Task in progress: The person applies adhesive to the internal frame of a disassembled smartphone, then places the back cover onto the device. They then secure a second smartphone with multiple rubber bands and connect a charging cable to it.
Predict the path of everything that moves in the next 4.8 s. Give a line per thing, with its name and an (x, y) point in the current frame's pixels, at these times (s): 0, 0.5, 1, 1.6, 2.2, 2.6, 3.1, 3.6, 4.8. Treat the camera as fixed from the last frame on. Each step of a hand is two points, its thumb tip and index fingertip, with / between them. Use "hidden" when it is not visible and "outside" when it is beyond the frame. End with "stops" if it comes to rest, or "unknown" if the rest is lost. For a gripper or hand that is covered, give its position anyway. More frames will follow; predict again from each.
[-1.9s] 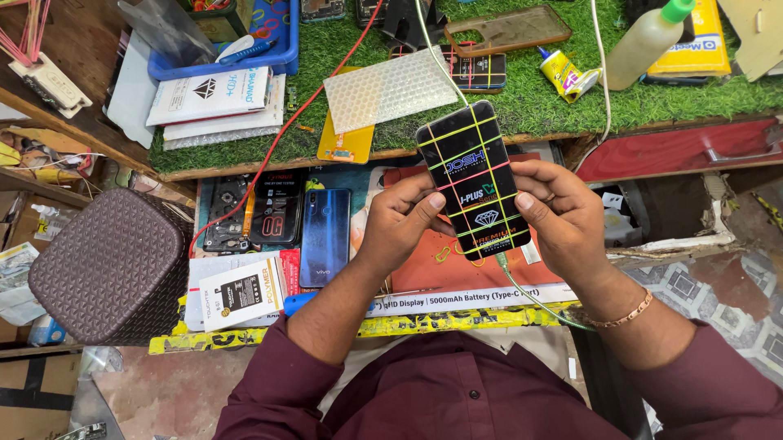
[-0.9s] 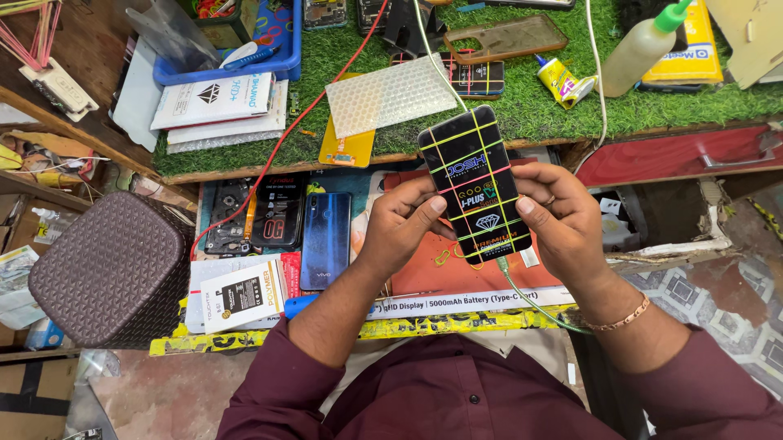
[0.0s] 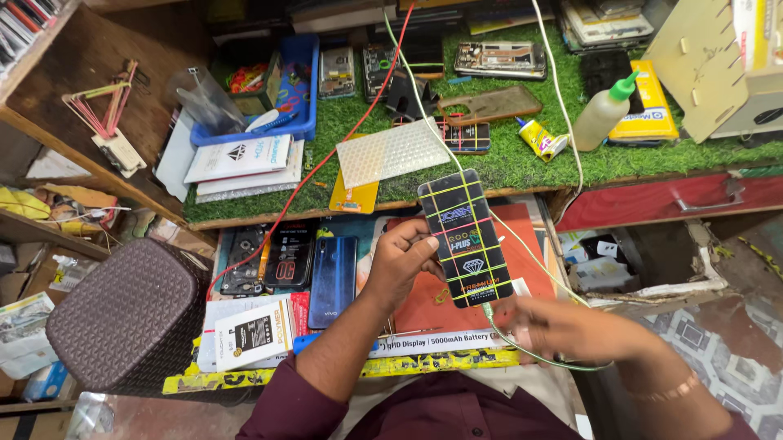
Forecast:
black smartphone wrapped in rubber bands: (465, 238) (466, 250) (462, 239) (458, 236) (459, 249) (456, 256) (457, 251) (467, 268) (470, 274)
pale green charging cable: (538, 357) (522, 372) (527, 378) (520, 364) (523, 373) (521, 377) (521, 374) (513, 373) (521, 382)
left hand: (433, 241)/(444, 235) (434, 243)/(447, 237) (432, 239)/(442, 226) (426, 229)/(441, 214) (422, 228)/(420, 188) (419, 228)/(419, 196) (439, 237)/(422, 188) (450, 248)/(449, 207) (445, 234)/(453, 214)
right hand: (522, 327)/(494, 305) (578, 363)/(563, 351) (494, 257)/(478, 245) (480, 252)/(464, 234) (484, 253)/(471, 217) (480, 258)/(466, 212) (485, 247)/(473, 208) (503, 225)/(494, 202) (496, 227)/(487, 220)

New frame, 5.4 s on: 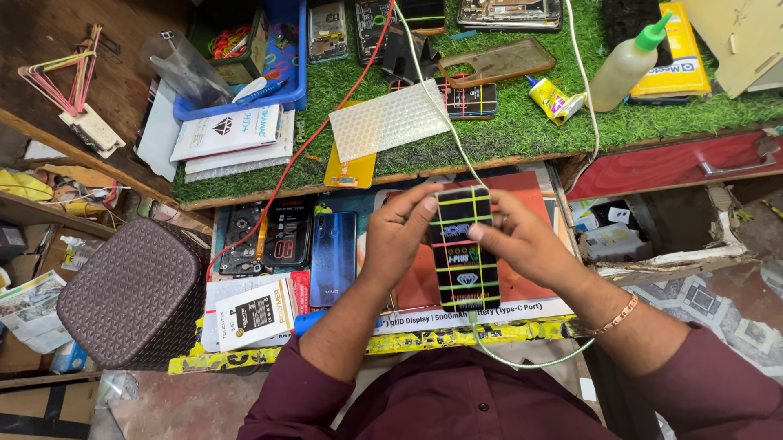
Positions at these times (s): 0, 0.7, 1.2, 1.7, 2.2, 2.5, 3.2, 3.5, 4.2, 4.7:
black smartphone wrapped in rubber bands: (465, 249) (475, 232) (481, 226) stops
left hand: (431, 201)/(440, 188) (435, 213)/(434, 201) (433, 214)/(438, 199) (446, 220)/(446, 210) stops
right hand: (474, 232)/(464, 203) (482, 234)/(467, 206) (490, 228)/(476, 203) (493, 222)/(481, 199) stops

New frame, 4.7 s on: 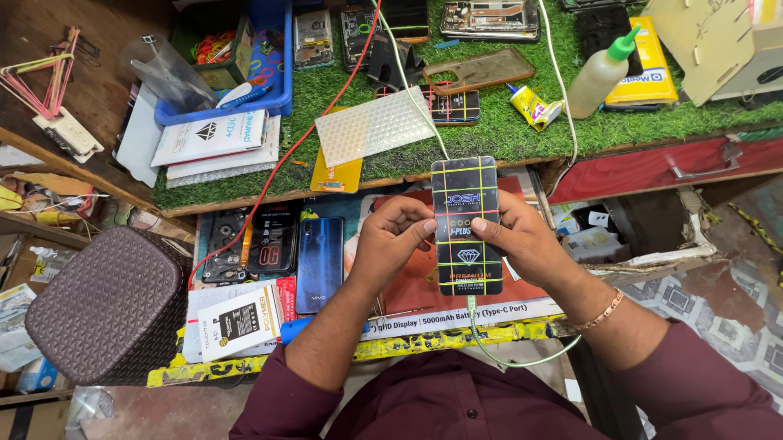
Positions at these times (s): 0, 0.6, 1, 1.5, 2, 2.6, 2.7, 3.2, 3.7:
left hand: (433, 222)/(431, 215) (432, 222)/(430, 215) (432, 223)/(430, 216) (431, 222)/(428, 214) (431, 223)/(427, 214) (430, 223)/(426, 214) (430, 223)/(427, 215) (431, 224)/(444, 222) (437, 230)/(452, 230)
right hand: (476, 222)/(461, 205) (476, 221)/(461, 206) (477, 222)/(461, 207) (474, 221)/(460, 207) (473, 220)/(459, 207) (473, 221)/(459, 207) (472, 221)/(459, 207) (475, 219)/(463, 206) (547, 190)/(542, 162)

